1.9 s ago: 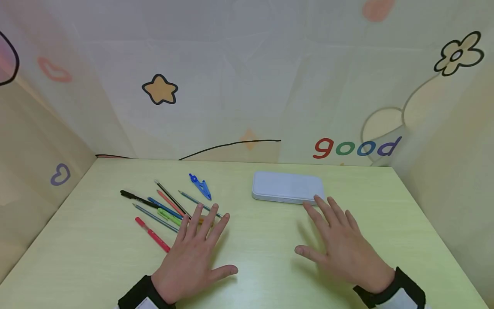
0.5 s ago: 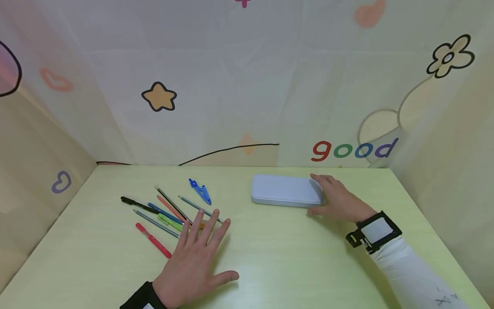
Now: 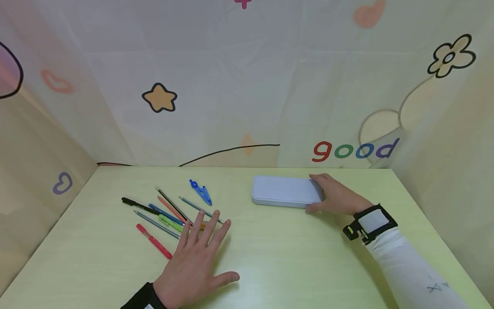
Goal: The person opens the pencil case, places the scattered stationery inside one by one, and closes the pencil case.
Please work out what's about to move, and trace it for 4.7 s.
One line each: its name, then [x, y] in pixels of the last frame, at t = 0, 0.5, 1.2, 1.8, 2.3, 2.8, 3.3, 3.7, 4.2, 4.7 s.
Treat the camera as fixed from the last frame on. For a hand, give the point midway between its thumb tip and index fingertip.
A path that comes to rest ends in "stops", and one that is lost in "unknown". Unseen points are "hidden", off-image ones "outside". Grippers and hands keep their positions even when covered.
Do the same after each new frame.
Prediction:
light blue plastic pencil case: [287, 191] [287, 192] [285, 201] [281, 213] [279, 222] [277, 227] stops
right hand: [307, 190] [307, 191] [305, 199] [303, 209] [300, 217] stops

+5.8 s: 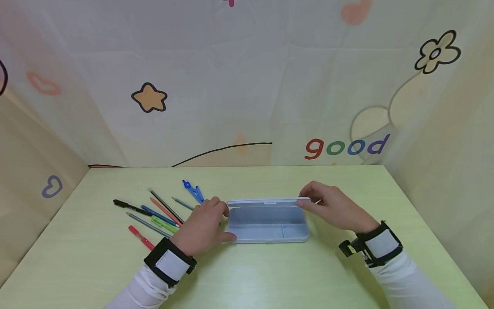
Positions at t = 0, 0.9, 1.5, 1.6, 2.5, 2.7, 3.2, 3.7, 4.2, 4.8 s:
left hand: [236, 225] [239, 226] [239, 226] [239, 226] [239, 225] [239, 225] [239, 225] [239, 225] [234, 218] [196, 215]
right hand: [298, 198] [302, 180] [300, 182] [300, 184] [302, 192] [305, 198] [305, 216] [303, 219] stops

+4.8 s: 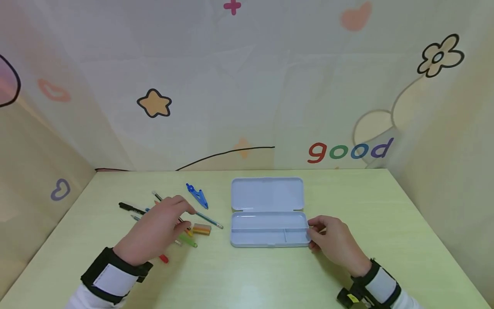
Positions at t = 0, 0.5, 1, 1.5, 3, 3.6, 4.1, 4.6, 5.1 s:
red pen: [161, 257] [161, 257] [147, 243] [149, 244] [189, 222] [214, 212] [233, 208] [251, 206] [267, 206]
left hand: [199, 217] [164, 230] [158, 239] [156, 243] [188, 222] [211, 215] [229, 209] [244, 207] [260, 207]

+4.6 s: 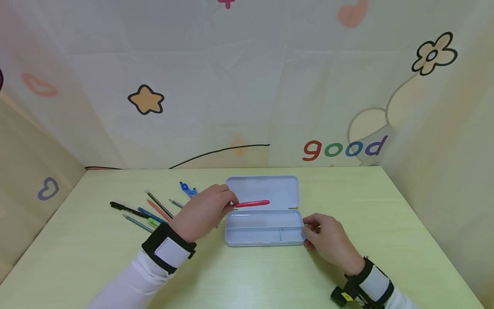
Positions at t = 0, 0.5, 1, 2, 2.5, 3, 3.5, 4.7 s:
red pen: [245, 205] [262, 205] [267, 209] [270, 215] stops
left hand: [239, 206] [255, 206] [262, 209] [266, 211] [267, 211] [264, 210] [256, 210] [195, 214]

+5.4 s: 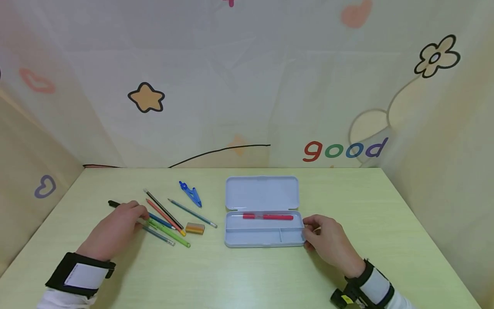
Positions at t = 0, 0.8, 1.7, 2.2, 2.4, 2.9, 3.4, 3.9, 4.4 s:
blue pencil with white eraser: [150, 231] [148, 233] [151, 233] [155, 228] [161, 226] [171, 222] [190, 216] [212, 211] [227, 207]
left hand: [155, 220] [154, 225] [152, 226] [154, 224] [158, 222] [166, 218] [179, 215] [197, 211] [214, 208]

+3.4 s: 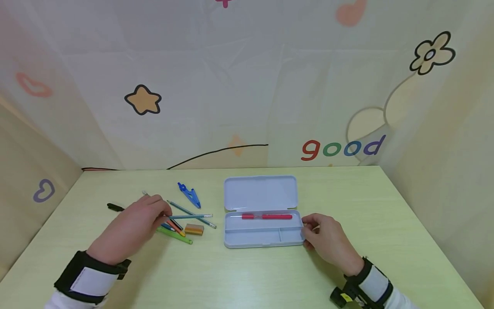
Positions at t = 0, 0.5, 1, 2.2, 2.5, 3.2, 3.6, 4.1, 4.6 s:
blue pencil with white eraser: [181, 217] [202, 212] [218, 209] [252, 208] [257, 209] [263, 213] [266, 217] stops
left hand: [177, 216] [195, 211] [213, 208] [245, 207] [249, 208] [258, 212] [259, 214] stops

